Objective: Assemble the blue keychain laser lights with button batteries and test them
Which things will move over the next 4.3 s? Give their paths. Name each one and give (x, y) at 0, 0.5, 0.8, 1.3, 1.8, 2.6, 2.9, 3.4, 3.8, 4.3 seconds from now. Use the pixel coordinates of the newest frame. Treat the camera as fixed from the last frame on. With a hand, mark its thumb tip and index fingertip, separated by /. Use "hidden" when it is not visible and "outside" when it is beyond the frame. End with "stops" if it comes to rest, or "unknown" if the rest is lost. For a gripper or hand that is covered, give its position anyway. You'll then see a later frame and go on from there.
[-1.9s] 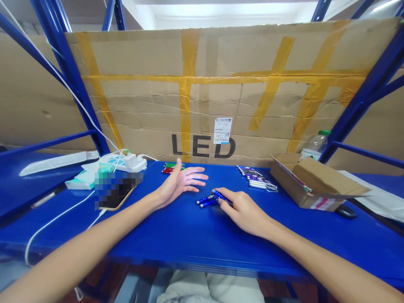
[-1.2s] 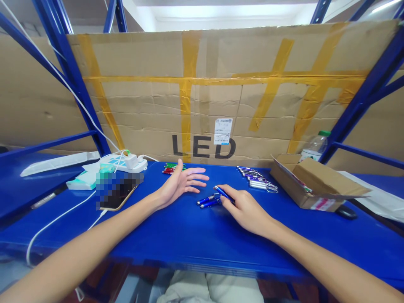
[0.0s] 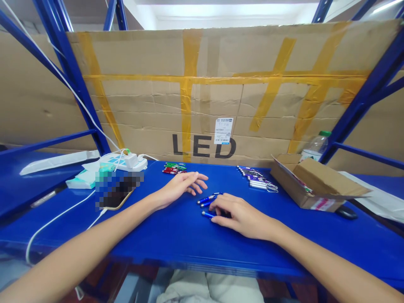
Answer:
blue keychain laser light: (207, 204) (215, 209) (219, 201) (226, 190) (228, 187) (224, 198) (223, 199) (225, 196) (228, 190) (227, 191)
left hand: (202, 172)/(208, 180) (200, 170)/(208, 178) (198, 167)/(207, 177) (189, 158)/(201, 167) (184, 155)/(201, 165) (185, 155)/(203, 167) (187, 157)/(204, 168) stops
right hand: (211, 220)/(211, 215) (216, 208)/(213, 208) (218, 198)/(218, 200) (222, 190)/(218, 189) (225, 188)/(220, 188) (220, 197)/(216, 199) (220, 200)/(218, 204) (220, 196)/(218, 202) (223, 189)/(219, 192) (222, 190)/(218, 192)

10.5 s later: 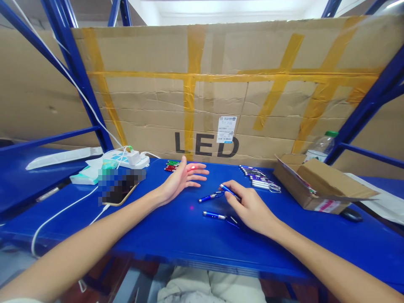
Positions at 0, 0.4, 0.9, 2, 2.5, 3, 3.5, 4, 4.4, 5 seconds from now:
blue keychain laser light: (230, 192) (224, 196) (223, 195) (223, 195) (224, 194) (223, 194) (223, 195) (223, 196) (216, 208) (219, 213)
left hand: (187, 153)/(207, 167) (187, 153)/(207, 167) (188, 154)/(207, 168) (186, 152)/(206, 166) (187, 153)/(207, 168) (189, 155)/(208, 170) (192, 157)/(209, 172) (199, 162)/(208, 172) stops
right hand: (224, 191)/(219, 192) (219, 196)/(213, 198) (220, 196)/(213, 193) (220, 196)/(214, 197) (220, 195)/(215, 194) (220, 196)/(215, 198) (220, 198)/(215, 199) (220, 199)/(216, 195) (217, 207)/(219, 209) (218, 205)/(219, 210)

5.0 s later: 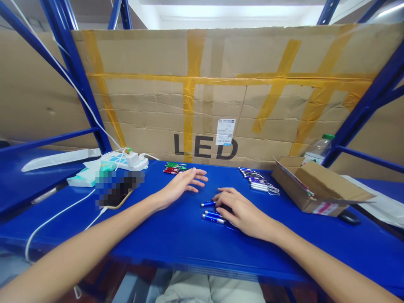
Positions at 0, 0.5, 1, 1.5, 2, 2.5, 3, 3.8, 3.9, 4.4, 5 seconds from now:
blue keychain laser light: (210, 204) (218, 195) (223, 188) (220, 194) (225, 191) (225, 193) (224, 195) (223, 198) stops
left hand: (199, 166)/(207, 174) (198, 166)/(206, 174) (196, 163)/(204, 172) (194, 162)/(204, 170) stops
right hand: (217, 207)/(218, 213) (224, 197)/(215, 194) (226, 190)/(221, 190) (221, 195)/(216, 195) (224, 193)/(221, 191) (223, 194)/(218, 192) (221, 197)/(216, 196) (221, 199)/(215, 199) (220, 202)/(215, 204) stops

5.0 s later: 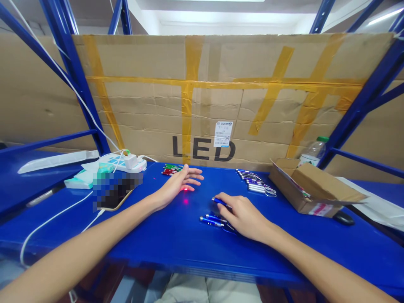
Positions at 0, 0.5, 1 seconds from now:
right hand: (218, 203)/(213, 205) (219, 201)/(214, 200) (221, 196)/(216, 194)

